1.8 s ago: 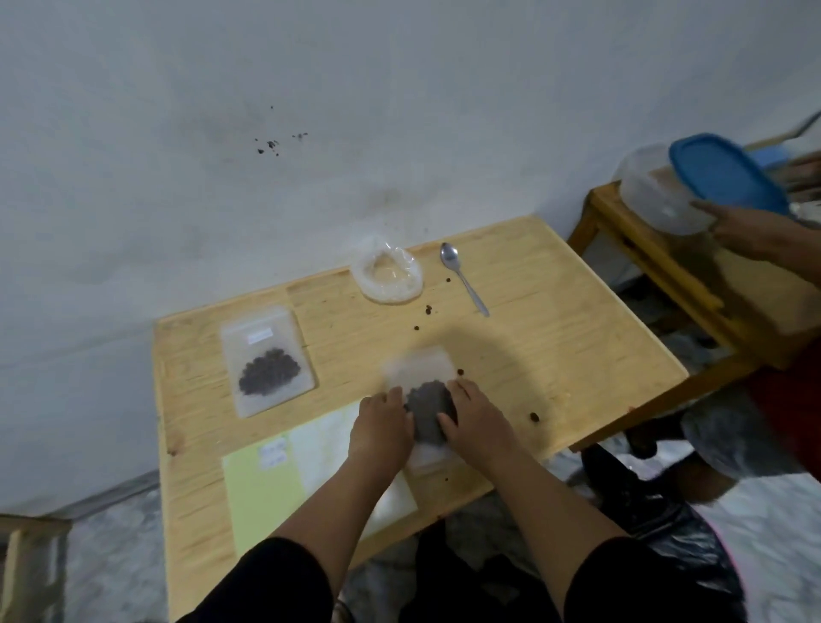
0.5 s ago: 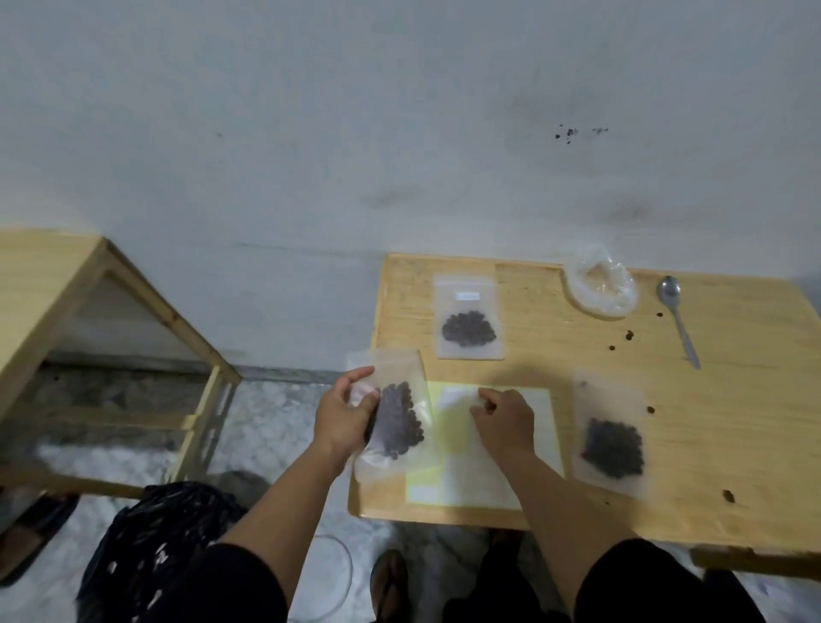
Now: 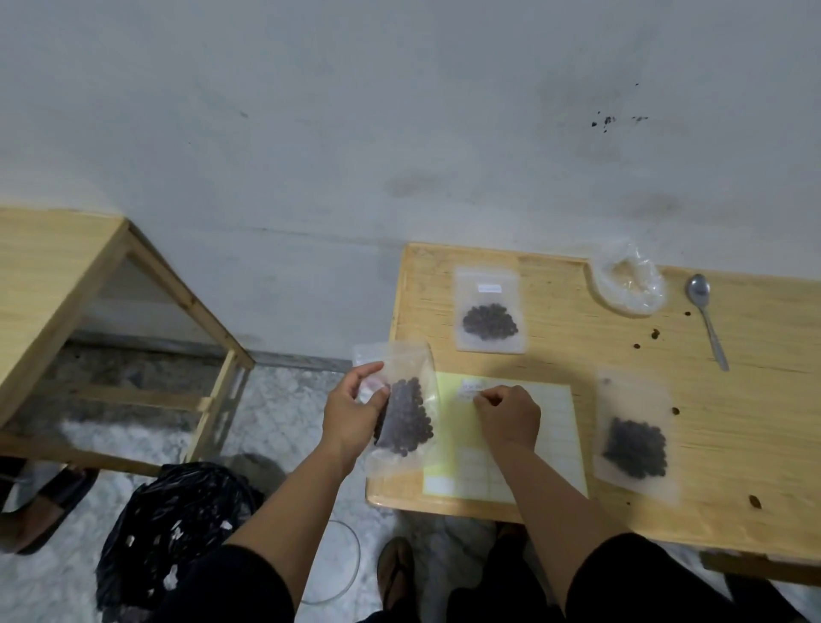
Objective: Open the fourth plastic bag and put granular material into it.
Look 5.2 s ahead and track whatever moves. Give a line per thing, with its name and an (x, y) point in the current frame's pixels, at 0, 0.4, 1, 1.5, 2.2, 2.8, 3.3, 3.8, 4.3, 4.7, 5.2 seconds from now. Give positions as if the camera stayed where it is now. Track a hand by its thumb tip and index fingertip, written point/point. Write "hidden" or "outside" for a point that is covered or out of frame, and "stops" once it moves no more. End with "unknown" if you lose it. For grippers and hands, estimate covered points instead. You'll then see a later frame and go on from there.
clear pouch of coffee beans: (402, 410) (402, 412) (403, 417) (405, 416) (429, 388) (439, 411) (448, 421) (440, 416) (424, 396) (430, 389) (464, 390)
small white sticker label: (471, 385) (471, 385) (471, 385) (470, 387) (480, 360) (467, 378) (455, 378) (446, 369) (426, 357) (434, 348) (464, 341)
small white sticker label: (468, 394) (468, 394) (468, 394) (473, 384) (481, 367) (467, 387) (456, 389) (447, 393) hidden hidden hidden
left hand: (384, 385)/(383, 363) (387, 389)/(385, 366) (389, 393)/(387, 370) (392, 391)/(390, 368) (416, 361)/(415, 339) (426, 380)/(430, 362) (443, 369)/(446, 371) (433, 368)/(434, 367) (418, 356)/(410, 356) (425, 344)/(416, 339) (465, 346)/(461, 335)
right hand: (484, 394)/(481, 397) (480, 393)/(484, 392) (480, 396)/(481, 396) (482, 391)/(480, 394) (492, 360)/(489, 360) (472, 382)/(476, 376) (465, 387)/(460, 379) (458, 389)/(449, 375) (477, 402)/(481, 397) (488, 370)/(487, 367) (475, 340)/(475, 337)

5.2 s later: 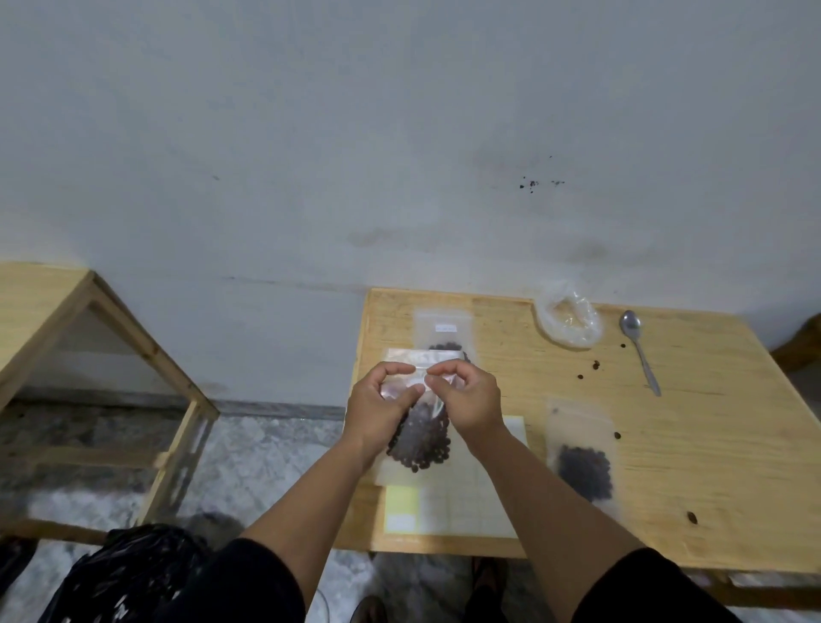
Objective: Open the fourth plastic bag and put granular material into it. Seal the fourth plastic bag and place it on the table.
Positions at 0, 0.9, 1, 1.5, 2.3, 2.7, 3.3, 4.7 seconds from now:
clear pouch of coffee beans: (419, 424) (455, 366) (457, 355) (471, 351) (455, 346) stops
clear pouch of coffee beans: (584, 464) (584, 464) (584, 464) (584, 464) (547, 474) (525, 447) (390, 468) (400, 410)
small white sticker label: (418, 378) (453, 338) (451, 327) (465, 329) (456, 329) stops
small white sticker label: hidden (435, 443) (435, 443) (435, 443) (435, 443) hidden hidden (392, 364)
left hand: (419, 381)/(415, 372) (439, 351)/(434, 340) (438, 348)/(431, 334) (457, 335)/(445, 314) (567, 429)/(563, 403) (556, 394)/(555, 376) (380, 426)/(381, 407) (390, 355)/(384, 344)
right hand: (428, 375)/(427, 373) (474, 361)/(476, 355) (473, 347)/(474, 342) (498, 344)/(504, 325) (609, 449)/(611, 433) (579, 401)/(578, 385) (438, 442)/(444, 431) (397, 359)/(399, 359)

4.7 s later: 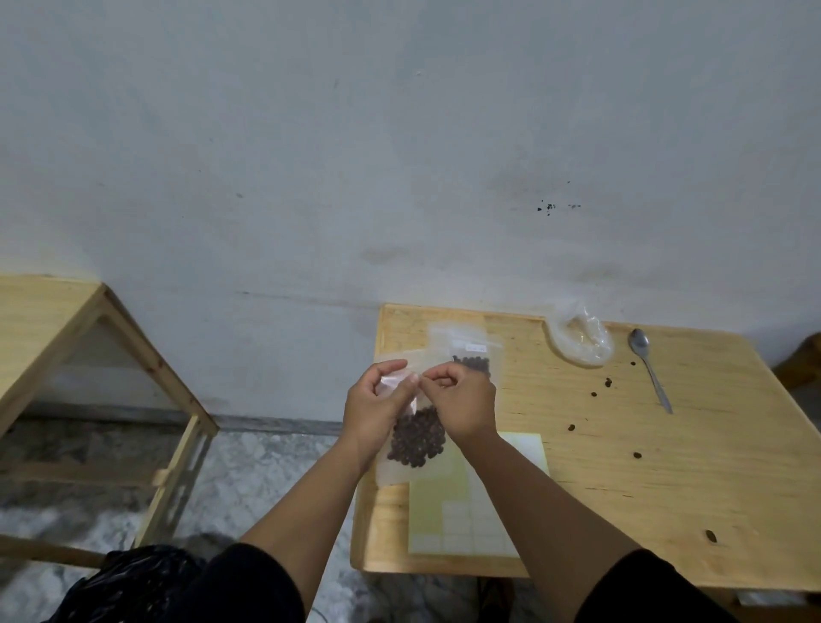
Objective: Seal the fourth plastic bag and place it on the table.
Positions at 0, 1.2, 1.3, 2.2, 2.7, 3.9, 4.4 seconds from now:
clear pouch of coffee beans: (414, 426) (422, 417) (425, 417) (475, 368) (470, 362) (473, 366) (465, 366)
small white sticker label: (418, 382) (422, 378) (422, 379) (469, 342) (461, 340) stops
left hand: (418, 372)/(410, 362) (408, 364)/(413, 362) (413, 366)/(419, 362) (456, 356)/(454, 341) (450, 347)/(446, 339) (471, 354)/(481, 348) (543, 447)/(539, 412)
right hand: (423, 376)/(425, 377) (431, 369)/(427, 364) (428, 372)/(431, 368) (488, 353)/(490, 347) (483, 348)/(484, 341) (526, 373)/(528, 363) (570, 433)/(578, 424)

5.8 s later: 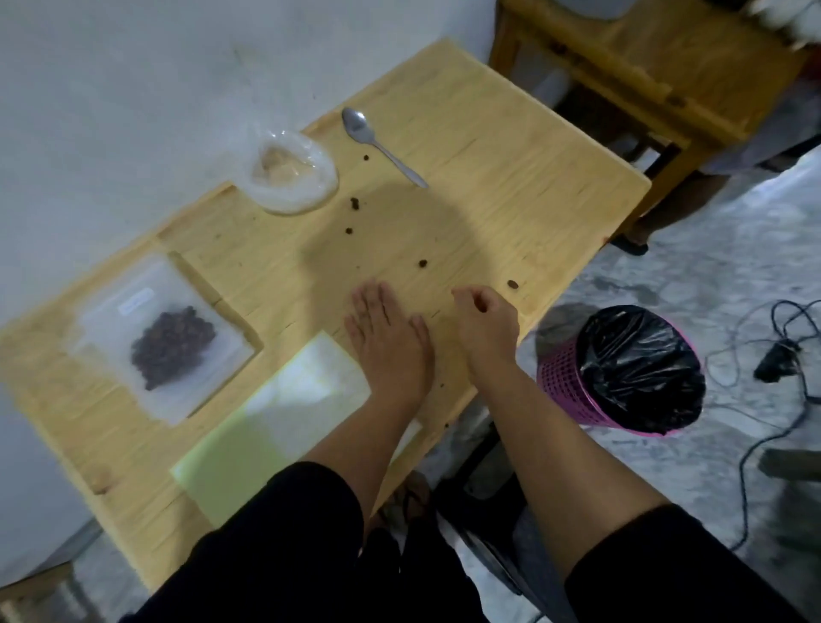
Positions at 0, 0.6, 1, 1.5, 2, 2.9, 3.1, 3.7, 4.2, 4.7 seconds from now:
left hand: (409, 312)/(373, 280) (414, 305)/(375, 276) (400, 292)/(366, 263) (381, 278)/(346, 248) (381, 275)/(344, 247) (354, 254)/(310, 235) (355, 252)/(312, 238) (369, 229)/(326, 215) stops
right hand: (463, 289)/(451, 292) (509, 283)/(507, 282) (476, 277)/(462, 275) (421, 262)/(419, 252) (427, 232)/(419, 242) (346, 227)/(343, 221) (352, 229)/(356, 231) (366, 185)/(360, 185) (359, 204)/(354, 206) (375, 177)/(367, 180)

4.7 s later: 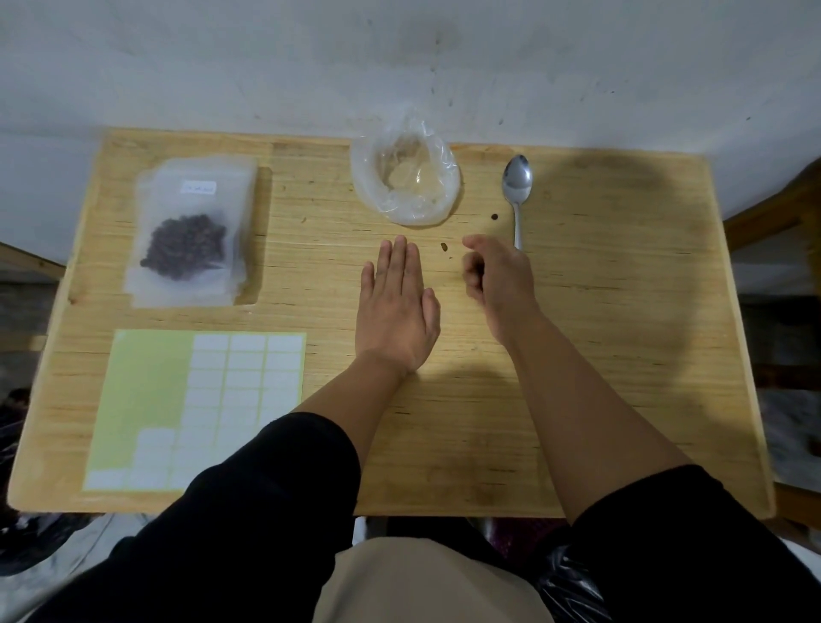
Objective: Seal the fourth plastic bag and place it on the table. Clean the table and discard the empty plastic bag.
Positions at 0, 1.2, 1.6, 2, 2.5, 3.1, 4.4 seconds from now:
left hand: (425, 286)/(406, 240) (476, 269)/(466, 224) (479, 265)/(471, 220) (480, 265)/(472, 220) (477, 265)/(469, 220) (509, 366)/(514, 322) (705, 548)/(753, 511)
right hand: (474, 247)/(462, 244) (515, 234)/(512, 228) (498, 216)/(499, 206) (498, 212)/(493, 212) (493, 228)/(493, 230) (540, 327)/(544, 332) outside

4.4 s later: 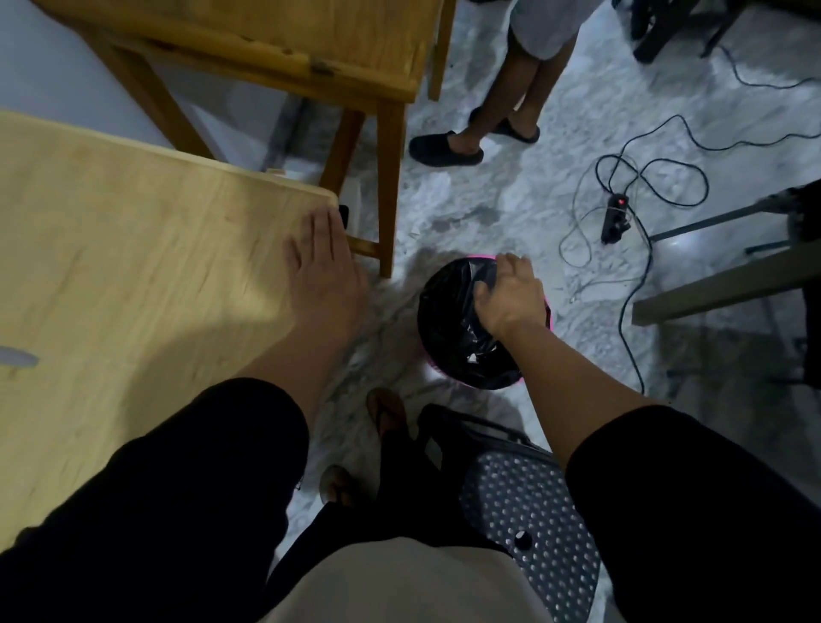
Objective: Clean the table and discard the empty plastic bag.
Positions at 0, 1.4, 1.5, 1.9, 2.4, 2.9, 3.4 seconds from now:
empty crumpled plastic bag: outside outside outside outside outside (118, 214) (452, 238)
left hand: (353, 260)/(328, 211) outside outside outside outside (188, 359)/(156, 323) (289, 285)/(265, 256)
right hand: (481, 278)/(504, 251) outside outside outside outside (205, 253)/(206, 249) (485, 282)/(484, 283)

